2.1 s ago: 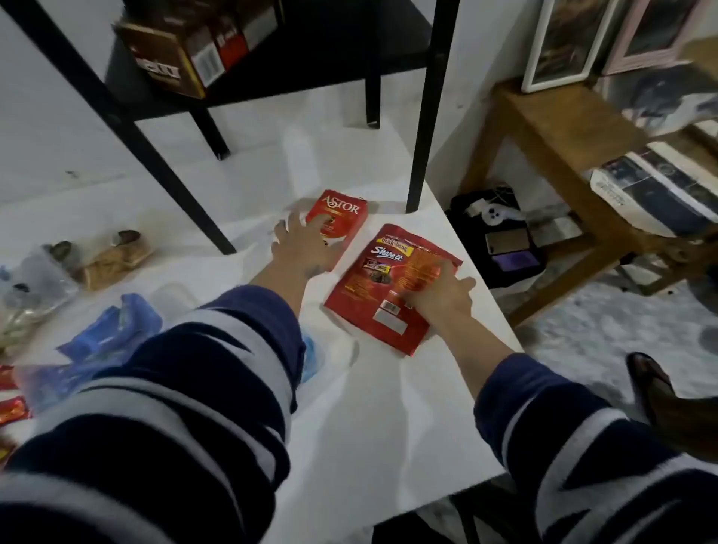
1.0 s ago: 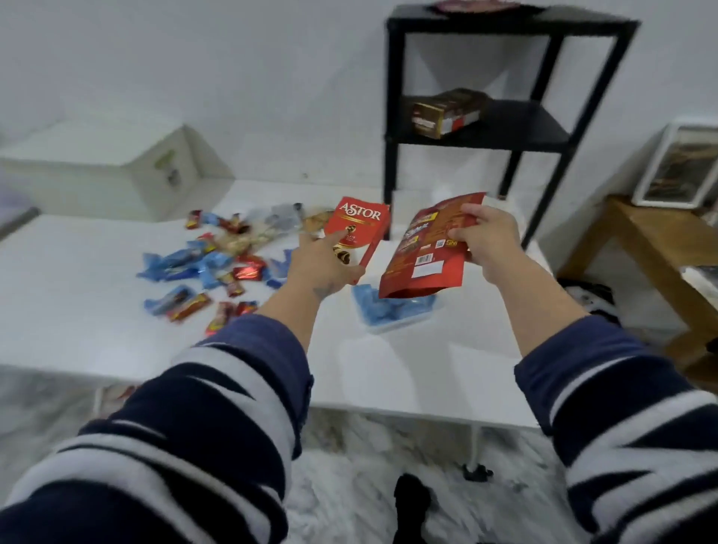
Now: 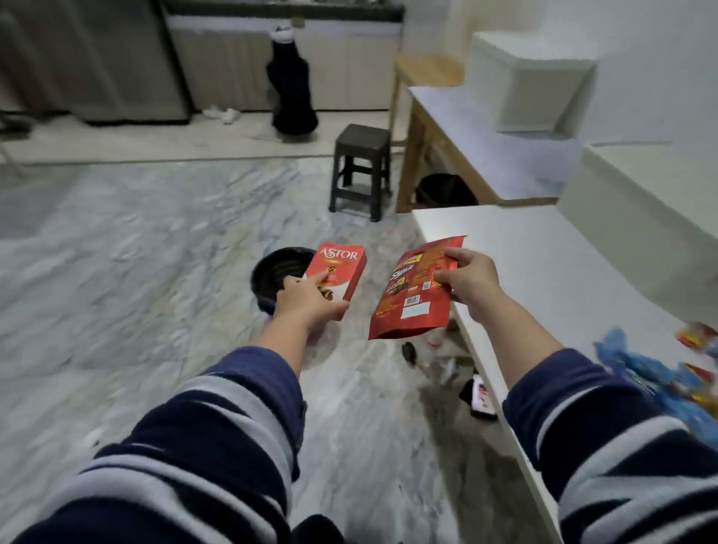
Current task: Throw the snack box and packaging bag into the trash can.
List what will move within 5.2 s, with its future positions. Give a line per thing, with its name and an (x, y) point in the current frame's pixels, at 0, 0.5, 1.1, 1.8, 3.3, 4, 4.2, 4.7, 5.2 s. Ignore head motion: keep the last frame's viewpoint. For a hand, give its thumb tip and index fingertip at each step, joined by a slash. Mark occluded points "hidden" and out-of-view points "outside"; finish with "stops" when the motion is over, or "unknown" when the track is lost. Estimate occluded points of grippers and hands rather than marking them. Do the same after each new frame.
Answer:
red Astor snack box: (334, 276) (271, 217) (282, 230) (292, 252) hidden hidden hidden hidden hidden
red Share It snack pouch: (415, 289) (350, 264) (327, 298) (301, 314) stops
left hand: (350, 301)/(326, 268) (285, 228)/(268, 218) (293, 233)/(278, 234) (297, 241)/(286, 247) outside unknown
right hand: (431, 275)/(440, 247) (335, 208)/(345, 194) (313, 220)/(316, 215) (315, 243)/(320, 243) outside unknown

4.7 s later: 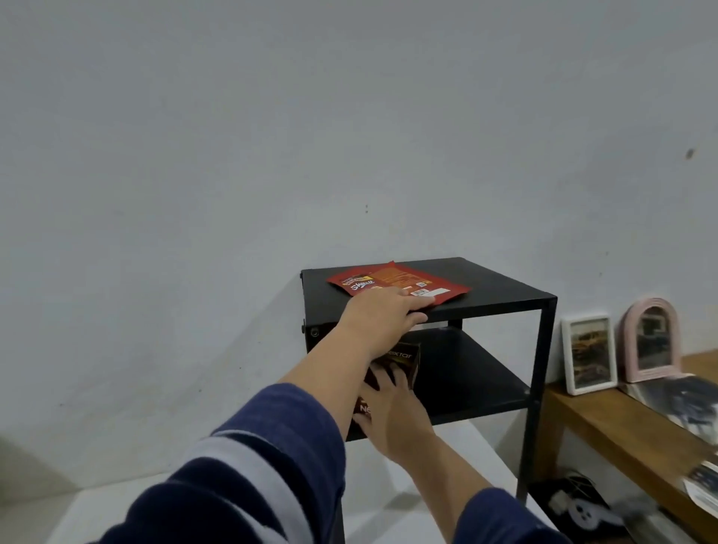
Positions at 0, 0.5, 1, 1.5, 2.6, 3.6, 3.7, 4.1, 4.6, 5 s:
red Share It snack pouch: (397, 284) (389, 269) (36, 464) hidden hidden hidden hidden hidden hidden hidden
brown Nextar snack box: (393, 368) (401, 423) outside hidden hidden hidden hidden hidden hidden hidden
left hand: (425, 311)/(432, 290) (329, 308)/(386, 249) outside unknown
right hand: (355, 409)/(351, 375) (373, 460)/(376, 401) outside/(224, 507) unknown

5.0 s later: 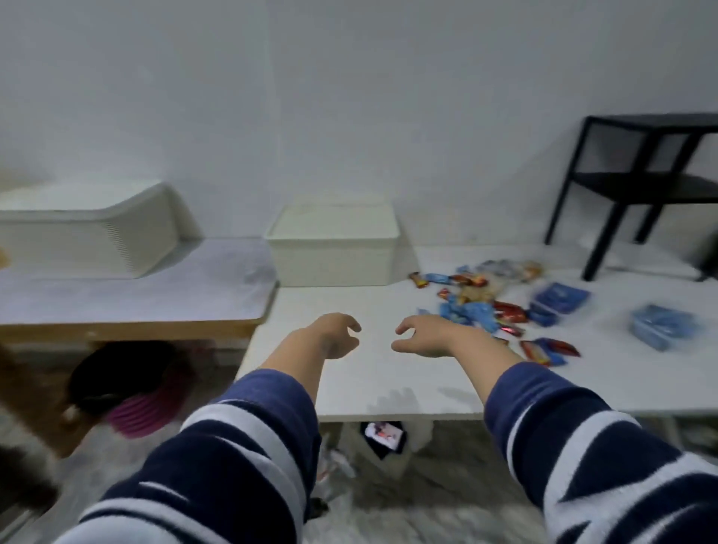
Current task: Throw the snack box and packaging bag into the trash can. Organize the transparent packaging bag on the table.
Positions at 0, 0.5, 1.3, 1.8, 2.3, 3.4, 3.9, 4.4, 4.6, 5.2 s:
clear bag of yellow snacks: hidden (504, 283) (487, 277) (485, 278) (500, 283) (502, 284) (504, 284) (504, 284) (501, 283) (508, 280)
left hand: (354, 337)/(358, 327) (501, 317)/(499, 310) (488, 291)/(472, 281) (490, 296)/(469, 273) (502, 302)/(482, 277) (503, 307)/(483, 276) (503, 309)/(486, 277) (504, 308)/(484, 278) (502, 304)/(478, 276) (501, 269)/(491, 277)
right hand: (391, 343)/(396, 330) (553, 319)/(548, 313) (505, 267)/(499, 263) (500, 267)/(503, 274) (517, 275)/(525, 283) (501, 265)/(502, 272) (501, 265)/(500, 270) (499, 265)/(497, 268) (513, 273)/(507, 274) (515, 275)/(504, 276)

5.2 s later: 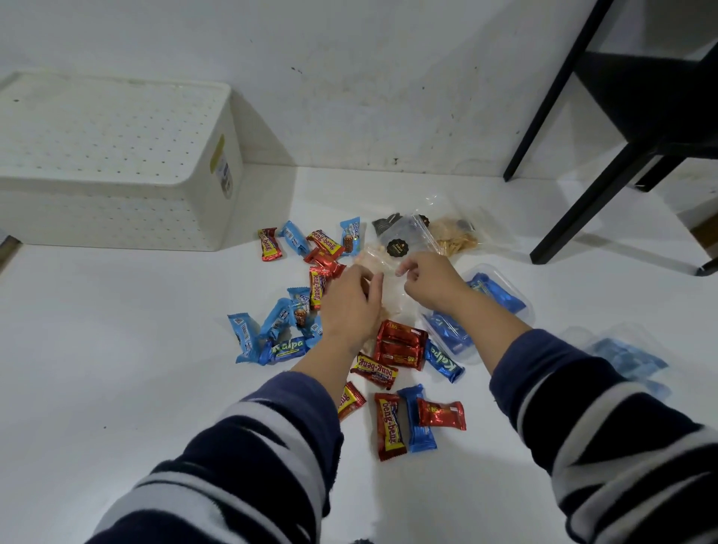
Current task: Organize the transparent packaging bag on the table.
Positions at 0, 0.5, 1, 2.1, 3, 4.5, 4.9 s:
clear bag of yellow snacks: (384, 301) (381, 308) (375, 295) (305, 153) (299, 155) stops
clear bag of pastel snacks: (393, 248) (393, 248) (393, 248) (393, 248) (393, 248) (389, 286) (389, 285)
left hand: (382, 270)/(371, 275) (377, 267)/(385, 275) (370, 284)/(366, 271) (314, 173)/(294, 140) (383, 224)/(377, 203) (394, 317)/(369, 259) (397, 315)/(370, 259)
right hand: (413, 276)/(397, 272) (390, 274)/(388, 275) (398, 260)/(394, 268) (325, 137)/(319, 120) (397, 195)/(386, 188) (430, 256)/(423, 260) (427, 255)/(428, 263)

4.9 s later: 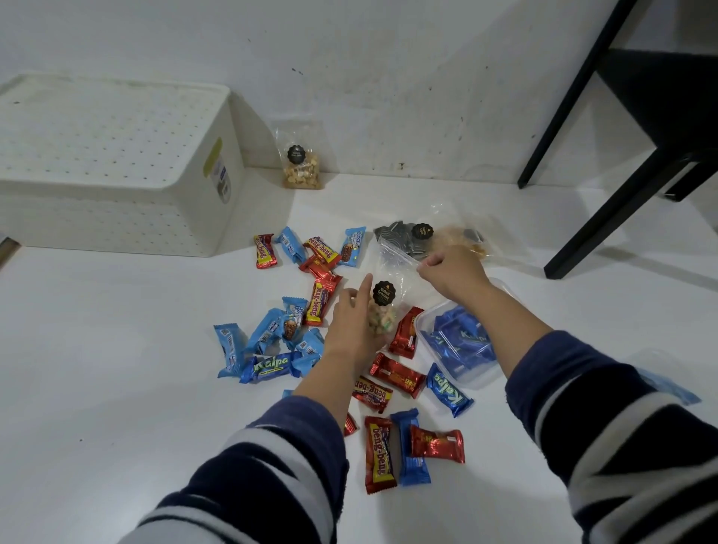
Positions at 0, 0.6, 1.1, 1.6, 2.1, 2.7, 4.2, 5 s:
clear bag of pastel snacks: (386, 298) (384, 299) (383, 299) (383, 299) (387, 300) (388, 300) (392, 316) (379, 291)
left hand: (393, 330)/(367, 269) (392, 334)/(366, 274) (386, 308)/(364, 272) (386, 310)/(366, 272) (387, 314)/(370, 275) (389, 316)/(372, 277) (394, 266)/(403, 279) (389, 313)/(366, 271)
right hand: (427, 267)/(429, 276) (407, 262)/(404, 264) (403, 260)/(399, 264) (393, 256)/(392, 258) (391, 255)/(390, 258) (379, 250)/(378, 254) (408, 269)/(410, 278) (416, 265)/(402, 253)

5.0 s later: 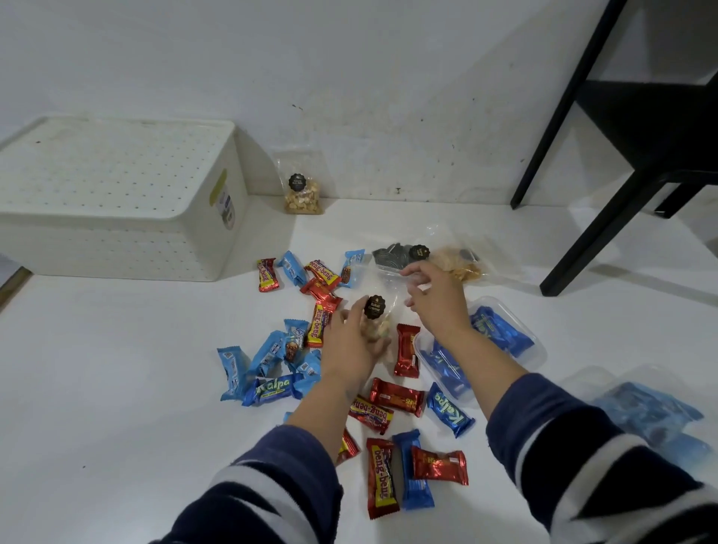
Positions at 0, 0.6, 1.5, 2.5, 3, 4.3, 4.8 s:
clear bag of pastel snacks: (378, 313) (339, 186) (344, 192) stops
clear bag of dark snacks: (402, 256) (402, 256) (415, 254) (394, 317) stops
left hand: (388, 334)/(366, 294) (350, 205)/(329, 173) (425, 270)/(413, 236) (388, 328)/(366, 295) (386, 331)/(364, 296) stops
right hand: (413, 286)/(399, 276) (361, 164)/(351, 146) (452, 236)/(443, 221) (444, 268)/(445, 274) (428, 270)/(435, 277) (411, 258)/(404, 265) (398, 259)/(396, 263)

